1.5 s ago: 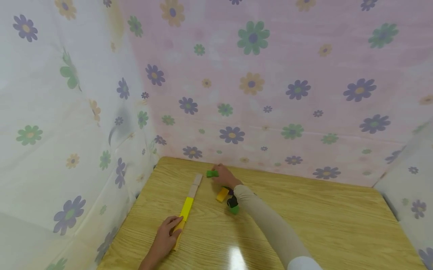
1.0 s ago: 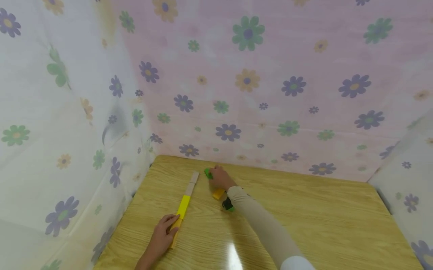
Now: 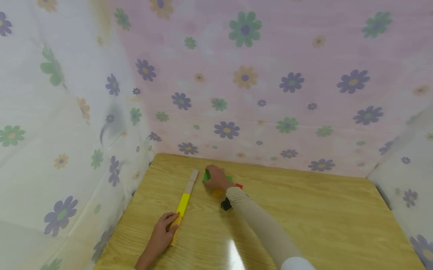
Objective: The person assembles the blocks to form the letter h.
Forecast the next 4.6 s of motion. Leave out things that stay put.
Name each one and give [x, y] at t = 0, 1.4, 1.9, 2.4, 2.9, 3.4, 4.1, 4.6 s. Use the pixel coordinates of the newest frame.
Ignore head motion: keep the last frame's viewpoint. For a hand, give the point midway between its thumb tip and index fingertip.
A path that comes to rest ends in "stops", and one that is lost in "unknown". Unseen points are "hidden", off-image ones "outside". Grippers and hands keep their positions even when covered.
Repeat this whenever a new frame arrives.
long green block: [206, 177] [215, 186] [214, 196] [211, 207] [212, 219] [212, 230] [211, 240] [211, 244]
right hand: [208, 176] [216, 187] [214, 198] [213, 209] [213, 221] [212, 233] [211, 242] [211, 246]

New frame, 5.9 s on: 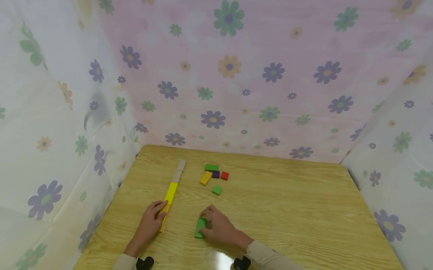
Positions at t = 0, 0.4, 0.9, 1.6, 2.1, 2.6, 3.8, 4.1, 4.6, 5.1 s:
right hand: [202, 225] [209, 209] [215, 189] [215, 169] [214, 160] [213, 161] [214, 164] [214, 163] [214, 167] [212, 172]

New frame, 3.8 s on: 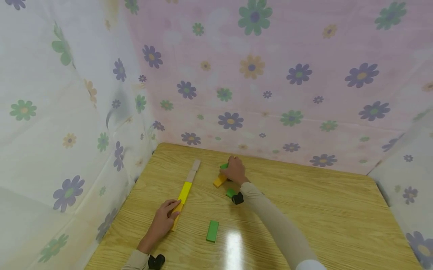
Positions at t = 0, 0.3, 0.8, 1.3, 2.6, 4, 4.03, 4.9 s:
long green block: [225, 167] [226, 166] [227, 170] [226, 175] [227, 195] [231, 216] [231, 217] [227, 232]
right hand: [229, 167] [229, 166] [230, 170] [228, 175] [229, 196] [232, 217] [232, 218] [228, 234]

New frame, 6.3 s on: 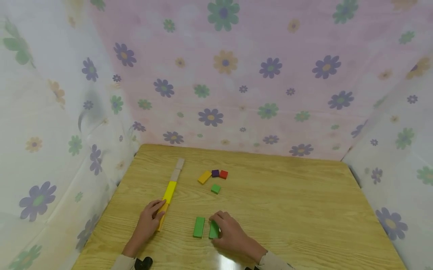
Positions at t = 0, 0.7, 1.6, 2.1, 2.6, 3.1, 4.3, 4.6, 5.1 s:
long green block: [214, 230] [213, 230] [213, 230] [213, 230] [213, 230] [214, 219] [201, 210] stops
right hand: [214, 231] [215, 219] [214, 202] [213, 197] [210, 216] [213, 221] [203, 211] [203, 212] [205, 195]

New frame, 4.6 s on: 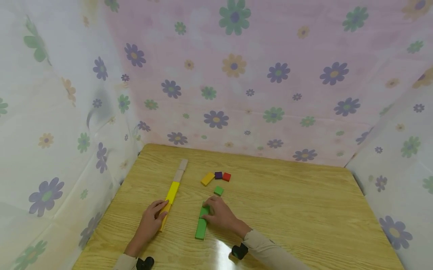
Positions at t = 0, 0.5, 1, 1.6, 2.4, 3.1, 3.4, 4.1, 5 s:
long orange block: [208, 178] [208, 178] [208, 178] [206, 179] [208, 181] [203, 180] [199, 180] [189, 183] [185, 188]
right hand: [206, 213] [209, 196] [210, 181] [209, 180] [210, 183] [204, 183] [199, 183] [191, 184] [191, 189]

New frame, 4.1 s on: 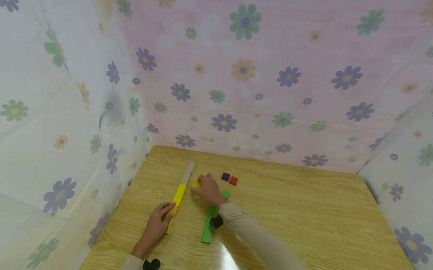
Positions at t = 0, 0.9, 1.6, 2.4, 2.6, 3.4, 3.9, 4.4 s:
small green square block: [226, 195] [226, 195] [226, 195] hidden hidden [225, 194] [224, 192] [217, 188]
right hand: [198, 186] [197, 192] [197, 192] [211, 188] [216, 190] [226, 196] [226, 192] [218, 188]

